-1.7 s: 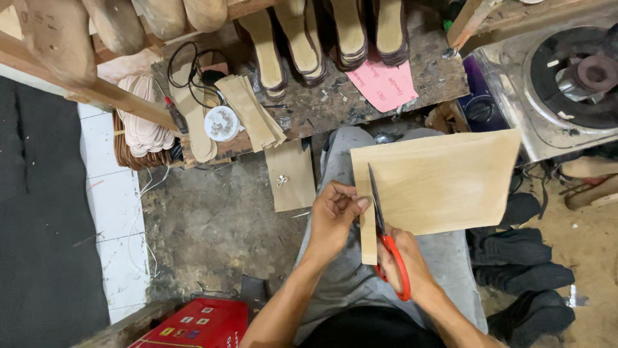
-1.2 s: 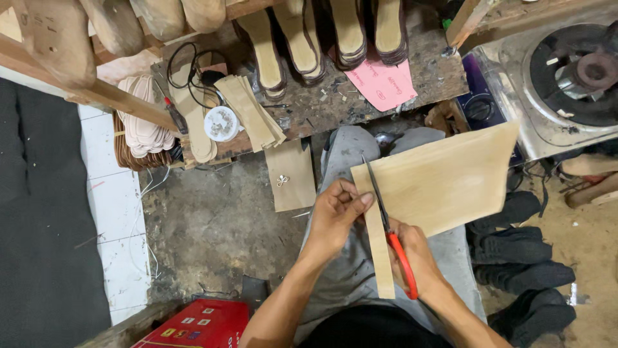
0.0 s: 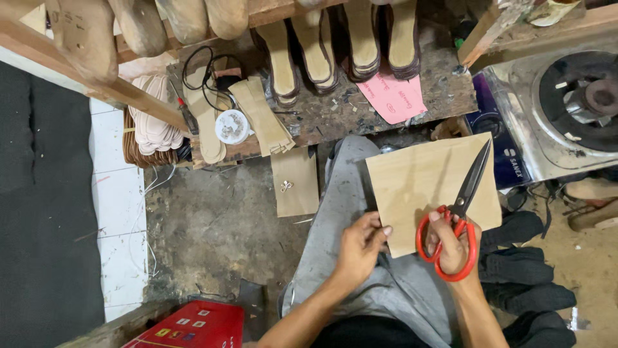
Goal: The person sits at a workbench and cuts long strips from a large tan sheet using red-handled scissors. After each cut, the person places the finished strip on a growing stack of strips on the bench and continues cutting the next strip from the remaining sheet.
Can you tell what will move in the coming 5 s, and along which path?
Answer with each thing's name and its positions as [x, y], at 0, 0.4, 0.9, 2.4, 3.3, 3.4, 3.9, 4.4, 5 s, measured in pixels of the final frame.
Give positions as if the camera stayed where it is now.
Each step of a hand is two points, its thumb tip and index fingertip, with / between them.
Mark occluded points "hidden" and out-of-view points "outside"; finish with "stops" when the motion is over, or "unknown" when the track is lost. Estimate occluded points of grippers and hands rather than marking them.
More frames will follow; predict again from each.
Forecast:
red-handled scissors: [456, 213] [391, 260] [388, 252] [399, 239] [449, 215] [455, 213] [401, 264] [387, 251] [397, 246]
large tan sheet: [433, 193] [388, 103] [448, 142] [437, 185] [435, 192] [435, 192] [369, 113] [434, 141] [457, 177]
tan strip: hidden hidden hidden [382, 229] [261, 116] [261, 116] hidden hidden hidden
left hand: [390, 226]/[391, 214] [320, 175]/[298, 146] [358, 193]/[343, 161] [374, 199]/[368, 199] [304, 147]/[307, 141] [358, 200]/[357, 208] [323, 173]/[302, 148] [358, 187]/[341, 152] [377, 207]/[365, 173]
right hand: [432, 216]/[435, 227] [375, 261]/[386, 260] [370, 250]/[380, 265] [390, 245]/[388, 251] [428, 215]/[431, 229] [432, 214]/[434, 227] [385, 262]/[397, 270] [371, 250]/[376, 246] [380, 248]/[383, 259]

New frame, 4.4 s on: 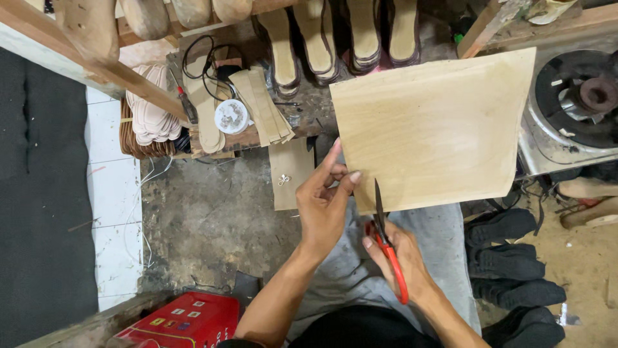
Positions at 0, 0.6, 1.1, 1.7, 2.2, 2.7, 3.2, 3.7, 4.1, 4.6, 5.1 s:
red-handled scissors: [383, 242] [393, 238] [392, 250] [396, 234] [432, 210] [448, 200] [455, 212] [384, 248] [387, 242] [394, 236] [401, 236]
large tan sheet: [432, 132] [454, 169] [419, 164] [433, 183] [427, 186] [427, 184] [433, 183] [407, 117] [423, 139] [423, 162] [446, 183]
tan strip: hidden [377, 197] [368, 196] [379, 216] [297, 144] [270, 98] stops
tan strip: hidden hidden hidden hidden hidden hidden hidden hidden hidden [383, 197] [384, 213]
left hand: [356, 176]/[340, 142] [374, 198]/[363, 164] [355, 174]/[353, 170] [372, 202]/[367, 197] [290, 144]/[288, 138] [263, 110]/[237, 86] [388, 206]/[381, 180] [351, 171]/[331, 135] [363, 183]/[347, 148] [378, 209]/[367, 169] [384, 200]/[374, 195]
right hand: [367, 241]/[372, 237] [376, 239]/[378, 250] [381, 258]/[387, 263] [381, 235]/[372, 231] [414, 210]/[416, 228] [427, 202]/[430, 217] [430, 216]/[435, 228] [367, 250]/[374, 245] [370, 242]/[379, 259] [377, 241]/[379, 253] [393, 241]/[390, 232]

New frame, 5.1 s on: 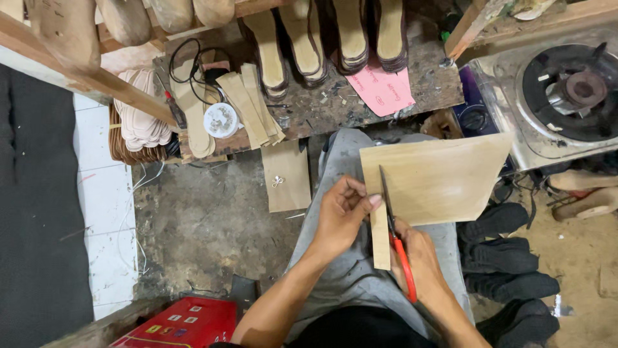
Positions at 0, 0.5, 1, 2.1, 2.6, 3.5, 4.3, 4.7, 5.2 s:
red-handled scissors: [395, 235] [400, 236] [440, 200] [378, 250] [382, 238] [399, 239] [406, 224] [433, 203] [447, 216]
large tan sheet: [437, 181] [435, 189] [420, 184] [382, 117] [402, 136] [443, 189] [427, 184] [412, 181] [414, 172]
tan strip: [377, 213] [385, 237] [260, 121] hidden hidden hidden hidden hidden hidden
tan strip: hidden hidden hidden hidden hidden [378, 208] [381, 213] [247, 107] hidden
left hand: [377, 200]/[367, 195] [382, 201]/[375, 200] [251, 97]/[246, 89] [335, 170]/[319, 139] [355, 185]/[344, 152] [375, 193]/[367, 188] [371, 184]/[370, 181] [240, 90]/[221, 72] [381, 198]/[379, 182]
right hand: [387, 240]/[384, 232] [383, 236]/[382, 229] [419, 202]/[422, 218] [359, 252]/[366, 243] [366, 237]/[377, 254] [390, 242]/[393, 242] [396, 226]/[396, 237] [414, 206]/[418, 219] [422, 221]/[426, 235]

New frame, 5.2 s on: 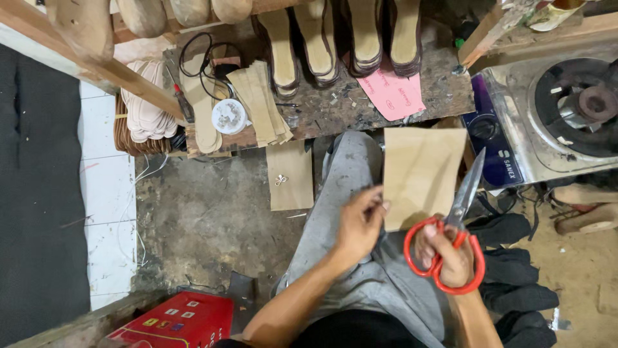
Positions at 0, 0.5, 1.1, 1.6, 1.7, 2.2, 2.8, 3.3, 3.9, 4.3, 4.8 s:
red-handled scissors: [452, 224] [385, 250] [397, 240] [389, 248] [399, 248] [406, 238] [436, 217] [446, 219] [391, 249] [393, 245] [401, 241]
large tan sheet: [421, 178] [405, 137] [435, 174] [411, 165] [430, 186] [441, 195] [427, 189] [429, 186] [404, 141] [409, 149] [420, 173]
tan strip: hidden hidden [386, 198] [370, 197] [377, 204] [392, 225] [274, 115] hidden hidden hidden hidden
left hand: [386, 203]/[384, 187] [363, 179]/[352, 143] [380, 208]/[375, 174] [366, 178]/[362, 173] [374, 189]/[368, 184] [390, 186]/[386, 187] [262, 97]/[258, 85] [406, 223]/[404, 215] [368, 181]/[356, 141] [370, 187]/[361, 149] [382, 218]/[374, 170]
right hand: [427, 228]/[430, 242] [369, 253]/[376, 246] [377, 239]/[380, 254] [379, 251]/[382, 260] [388, 251]/[391, 255] [396, 240]/[396, 242] [417, 219]/[420, 238] [423, 221]/[425, 234] [375, 249]/[380, 239] [375, 243]/[380, 258] [382, 241]/[383, 252]

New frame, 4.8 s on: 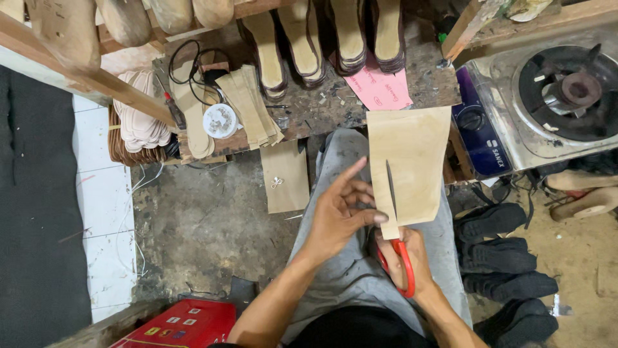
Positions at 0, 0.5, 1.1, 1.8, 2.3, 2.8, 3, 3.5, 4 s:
red-handled scissors: [397, 235] [402, 234] [420, 220] [431, 207] [425, 235] [390, 235] [392, 236] [402, 230] [403, 232]
large tan sheet: [409, 166] [425, 184] [437, 186] [439, 176] [402, 146] [393, 139] [392, 141] [411, 162] [420, 182]
tan strip: [383, 196] [388, 212] [404, 220] hidden hidden hidden hidden hidden hidden
tan strip: hidden hidden hidden hidden hidden hidden hidden [388, 190] [387, 210]
left hand: [375, 213]/[364, 166] [387, 201]/[380, 194] [404, 196]/[401, 193] [372, 188]/[380, 175] [377, 171]/[378, 162] [365, 177]/[358, 148] [363, 176]/[357, 147] [379, 195]/[376, 168] [385, 194]/[378, 190]
right hand: [377, 236]/[379, 247] [392, 241]/[389, 236] [408, 219]/[408, 228] [412, 212]/[415, 225] [403, 239]/[409, 254] [373, 236]/[378, 233] [372, 234]/[380, 250] [385, 233]/[386, 242] [393, 241]/[391, 233]

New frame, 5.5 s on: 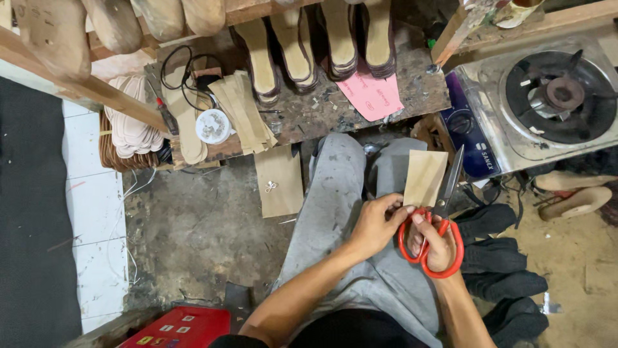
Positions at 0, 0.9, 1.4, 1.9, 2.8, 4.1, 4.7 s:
red-handled scissors: [438, 215] [387, 239] [391, 236] [404, 235] [422, 213] [391, 245] [400, 241]
large tan sheet: [425, 180] [377, 146] [389, 169] [413, 185] [425, 177] [371, 155] [387, 183]
tan strip: hidden hidden [377, 196] [390, 211] [300, 145] [247, 129] [247, 129]
left hand: [408, 210]/[405, 207] [363, 171]/[348, 135] [376, 195]/[363, 164] [387, 199]/[380, 194] [289, 129]/[290, 117] [369, 174]/[351, 138] [382, 203]/[370, 165]
right hand: [418, 219]/[415, 228] [369, 238]/[377, 256] [375, 239]/[376, 251] [394, 238]/[394, 235] [406, 215]/[411, 231] [375, 242]/[383, 243] [381, 236]/[386, 245]

